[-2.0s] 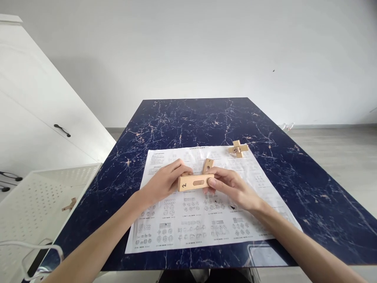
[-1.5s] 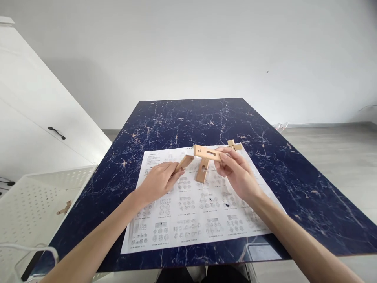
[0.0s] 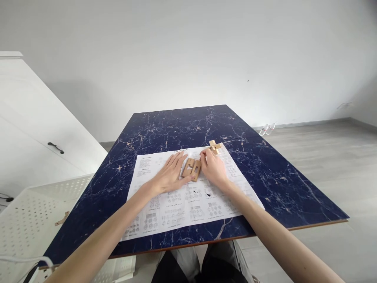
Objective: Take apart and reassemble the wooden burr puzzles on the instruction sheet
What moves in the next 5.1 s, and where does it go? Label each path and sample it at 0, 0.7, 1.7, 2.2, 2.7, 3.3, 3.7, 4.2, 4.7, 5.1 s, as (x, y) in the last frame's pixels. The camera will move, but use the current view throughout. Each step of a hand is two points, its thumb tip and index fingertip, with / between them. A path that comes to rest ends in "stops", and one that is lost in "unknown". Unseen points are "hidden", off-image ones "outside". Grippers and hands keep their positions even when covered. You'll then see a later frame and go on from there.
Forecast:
flat wooden puzzle piece with side notch, marked 1: (182, 169) hidden hidden hidden hidden hidden (133, 173) stops
flat wooden puzzle piece with oval slot, marked 2: (196, 171) (179, 172) (140, 168) (144, 167) (149, 165) (147, 164) stops
flat wooden puzzle piece with narrow notch, marked 3: (189, 167) (175, 174) (137, 172) (141, 171) (146, 169) (143, 169) (140, 167) stops
pale notched wooden burr block: (214, 146) (214, 146) (214, 146) (214, 146) (214, 146) (214, 146) (213, 147) (192, 152) (176, 163) (176, 163)
pale notched wooden burr block: (217, 146) (217, 146) (217, 146) (217, 146) (217, 146) (217, 146) (214, 150) (192, 154) (177, 165) (178, 165)
left hand: (194, 177)/(189, 155) (184, 176)/(186, 162) (149, 172)/(140, 157) (153, 170)/(141, 155) (157, 167)/(146, 155) (155, 168)/(145, 153) (168, 169)/(163, 153) (180, 166)/(179, 154) (180, 169)/(180, 157) (181, 168)/(182, 159)
right hand: (202, 155)/(200, 158) (202, 156)/(201, 158) (199, 161)/(201, 162) (200, 161)/(200, 161) (200, 161)/(199, 161) (209, 159)/(209, 159) (218, 147)/(221, 146) (195, 150)/(200, 154) (180, 165)/(182, 167) (182, 167)/(184, 167)

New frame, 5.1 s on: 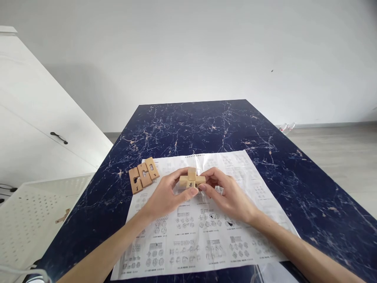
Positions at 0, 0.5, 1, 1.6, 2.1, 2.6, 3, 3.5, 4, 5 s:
pale notched wooden burr block: (191, 178) (191, 174) (191, 184) (194, 182) (193, 184) (196, 194) (198, 193) (197, 192) (198, 188) (173, 166)
pale notched wooden burr block: hidden hidden hidden hidden hidden (188, 193) (190, 201) (189, 199) (190, 195) (205, 163)
pale notched wooden burr block: (193, 180) (192, 179) (197, 178) (199, 177) (197, 178) (203, 190) (201, 193) (200, 192) (201, 190) (200, 170)
left hand: (199, 187)/(198, 171) (194, 182)/(200, 173) (178, 171)/(200, 173) (201, 193)/(194, 173) (202, 195)/(192, 175) (204, 216)/(199, 177) (207, 219)/(204, 176) (206, 216)/(202, 175) (206, 214)/(199, 167) (177, 177)/(168, 159)
right hand: (200, 185)/(202, 184) (199, 184)/(200, 182) (199, 188)/(195, 185) (200, 187)/(200, 188) (200, 188)/(201, 191) (202, 200)/(205, 212) (205, 199)/(200, 206) (204, 196)/(197, 203) (204, 192)/(197, 197) (208, 174)/(203, 176)

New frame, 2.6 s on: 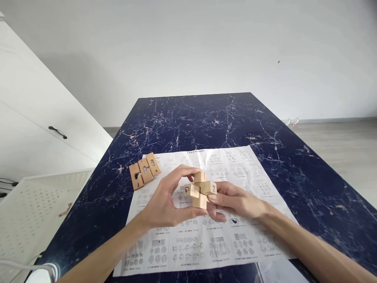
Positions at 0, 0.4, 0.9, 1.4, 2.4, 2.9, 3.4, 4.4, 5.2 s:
pale notched wooden burr block: (200, 191) (202, 190) (201, 189) (202, 185) (174, 161) (157, 165) (159, 162) stops
pale notched wooden burr block: (191, 190) (194, 198) (193, 197) (194, 192) (208, 158) (200, 164) (197, 172) (174, 160) (165, 161)
pale notched wooden burr block: (207, 188) (206, 191) (205, 190) (205, 187) (203, 166) (198, 172) (196, 177) (201, 155) (172, 158)
left hand: (208, 214)/(204, 174) (212, 218)/(210, 173) (211, 215)/(207, 172) (211, 212)/(204, 164) (179, 173)/(169, 155) (167, 172)/(158, 159) (198, 197)/(204, 156) (185, 170)/(178, 158) (165, 176)/(155, 158)
right hand: (207, 197)/(209, 210) (210, 197)/(203, 203) (209, 194)/(200, 200) (209, 189)/(201, 194) (211, 170)/(205, 172) (205, 174)/(202, 177) (202, 180)/(199, 185) (207, 165)/(205, 159) (195, 175)/(179, 167)

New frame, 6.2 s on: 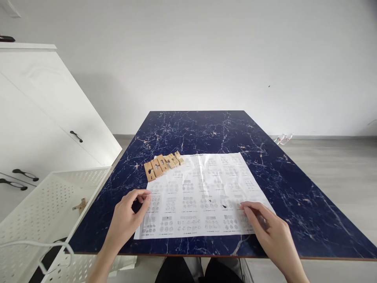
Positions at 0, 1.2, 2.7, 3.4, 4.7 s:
flat wooden puzzle piece with oval slot, marked 2: (162, 163) (162, 163) (162, 163) (163, 162) (166, 172)
left hand: (150, 197)/(149, 197) (152, 200)/(150, 197) (156, 192)/(151, 183) (168, 169)/(163, 155) (171, 181)/(162, 163)
right hand: (246, 210)/(242, 209) (249, 212)/(250, 221) (245, 211)/(262, 233) stops

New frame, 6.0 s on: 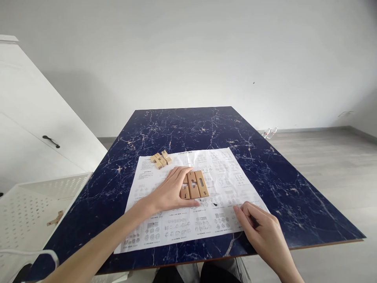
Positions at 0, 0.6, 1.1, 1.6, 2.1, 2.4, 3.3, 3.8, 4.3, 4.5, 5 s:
flat wooden puzzle piece with side notch, marked 1: (185, 188) (183, 186) (182, 185) (180, 185) (178, 184) (179, 181) (182, 163) (183, 165) stops
flat wooden puzzle piece with oval slot, marked 2: (201, 184) (200, 184) (200, 184) (201, 184) (201, 182) (202, 178) (187, 157) (188, 158) (188, 159) stops
left hand: (201, 206)/(196, 169) (191, 206)/(190, 169) (188, 203)/(185, 175) (182, 200)/(186, 173) (184, 194)/(174, 183) (176, 187)/(172, 187) (179, 169)/(178, 178) (179, 170)/(179, 180) (179, 170)/(181, 180) stops
right hand: (236, 207)/(254, 227) (230, 207)/(248, 224) (205, 187)/(207, 188) (201, 181)/(207, 185) (201, 184)/(206, 183) (202, 183)/(207, 186) (187, 165)/(183, 164) (191, 168)/(183, 152) (185, 174)/(182, 153) stops

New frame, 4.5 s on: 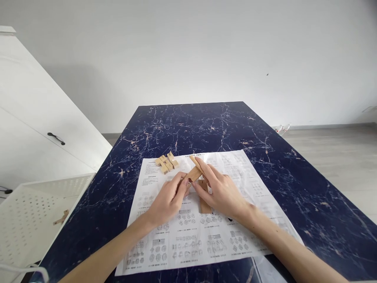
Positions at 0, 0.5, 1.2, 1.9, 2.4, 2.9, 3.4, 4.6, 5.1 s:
flat wooden puzzle piece with oval slot, marked 2: (199, 165) (200, 168) (199, 170) (197, 171) (192, 178) (196, 172) (197, 172) (196, 175) (194, 179)
right hand: (195, 182)/(193, 158) (196, 183)/(192, 160) (196, 184)/(192, 162) (197, 184)/(190, 162) (197, 185)/(188, 167) (201, 181)/(191, 162) (201, 180)/(192, 162) (202, 183)/(189, 167) (198, 186)/(186, 171)

